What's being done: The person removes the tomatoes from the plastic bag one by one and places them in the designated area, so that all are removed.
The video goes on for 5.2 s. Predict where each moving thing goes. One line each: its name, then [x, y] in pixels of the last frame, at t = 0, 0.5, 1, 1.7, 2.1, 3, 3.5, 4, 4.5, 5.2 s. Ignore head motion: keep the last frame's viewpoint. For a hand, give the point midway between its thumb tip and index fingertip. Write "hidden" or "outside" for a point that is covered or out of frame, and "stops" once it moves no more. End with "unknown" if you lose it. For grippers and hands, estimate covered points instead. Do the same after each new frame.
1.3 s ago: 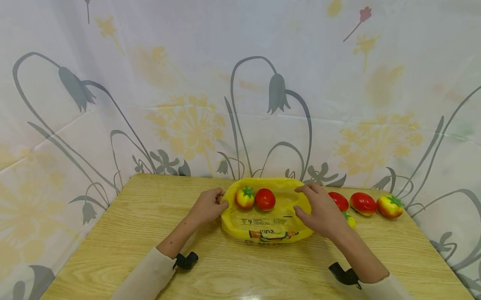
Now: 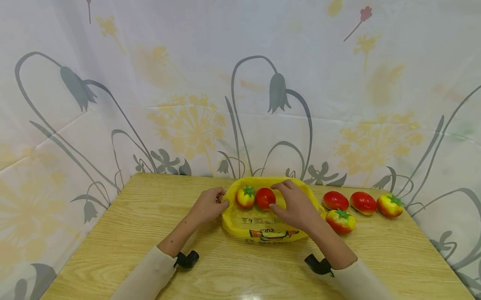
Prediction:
red tomato: [265, 198] [265, 198] [264, 199] [265, 199] [265, 199] [267, 200] [271, 200] [270, 199] [277, 204] [289, 208]
right hand: [272, 197] [265, 196] [263, 200] [264, 201] [263, 200] [265, 202] [269, 201] [267, 201] [274, 206] [286, 209]

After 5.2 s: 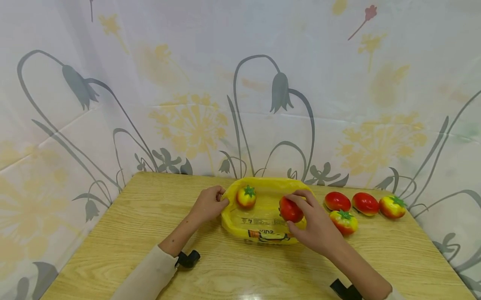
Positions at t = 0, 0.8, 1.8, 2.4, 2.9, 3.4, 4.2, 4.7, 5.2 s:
red tomato: [291, 208] [312, 213] [336, 213] [347, 209] [356, 208] [361, 207] [368, 208] [370, 210] [371, 214]
right hand: [288, 210] [308, 215] [332, 214] [344, 209] [351, 208] [357, 207] [363, 207] [366, 209] [368, 212]

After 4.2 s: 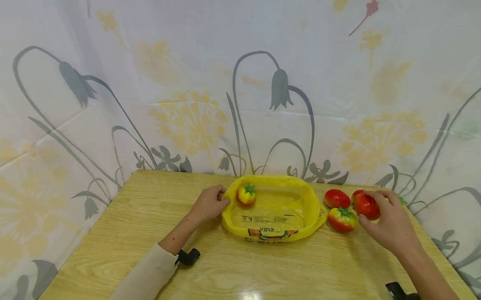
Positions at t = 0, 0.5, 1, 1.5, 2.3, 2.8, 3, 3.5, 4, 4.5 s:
red tomato: [368, 206] [370, 208] [371, 212] [370, 216] [368, 217] stops
right hand: [363, 205] [366, 207] [368, 210] [368, 213] [365, 216] [366, 216] [365, 217] [364, 216] [364, 215] [359, 211]

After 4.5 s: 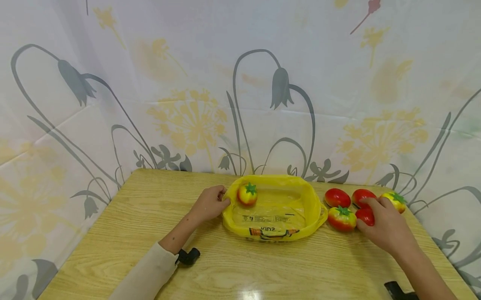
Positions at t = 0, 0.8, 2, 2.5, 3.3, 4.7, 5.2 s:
right hand: [360, 211] [327, 201] [296, 197] [283, 195] [259, 195] [247, 201] [247, 201]

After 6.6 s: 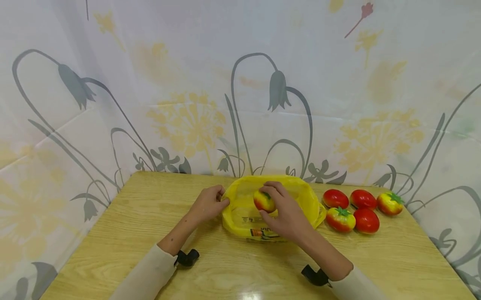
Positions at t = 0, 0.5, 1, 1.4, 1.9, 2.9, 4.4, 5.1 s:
yellow-red tomato with green stem: [265, 200] [279, 201] [294, 203] [304, 205] [322, 205] [343, 205] [384, 205] [391, 210]
right hand: [261, 201] [275, 203] [290, 204] [300, 205] [317, 206] [339, 205] [379, 203] [389, 208]

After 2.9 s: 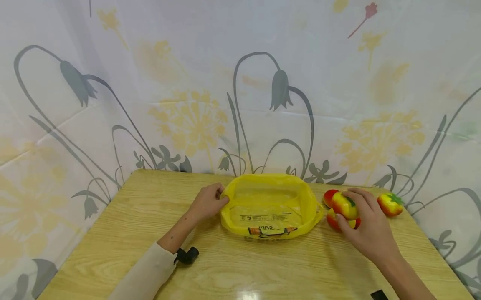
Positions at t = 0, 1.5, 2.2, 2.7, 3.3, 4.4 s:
yellow-red tomato with green stem: [344, 205] [384, 206] [392, 211] [394, 217] [393, 221] [392, 221]
right hand: [340, 205] [379, 203] [389, 209] [392, 214] stops

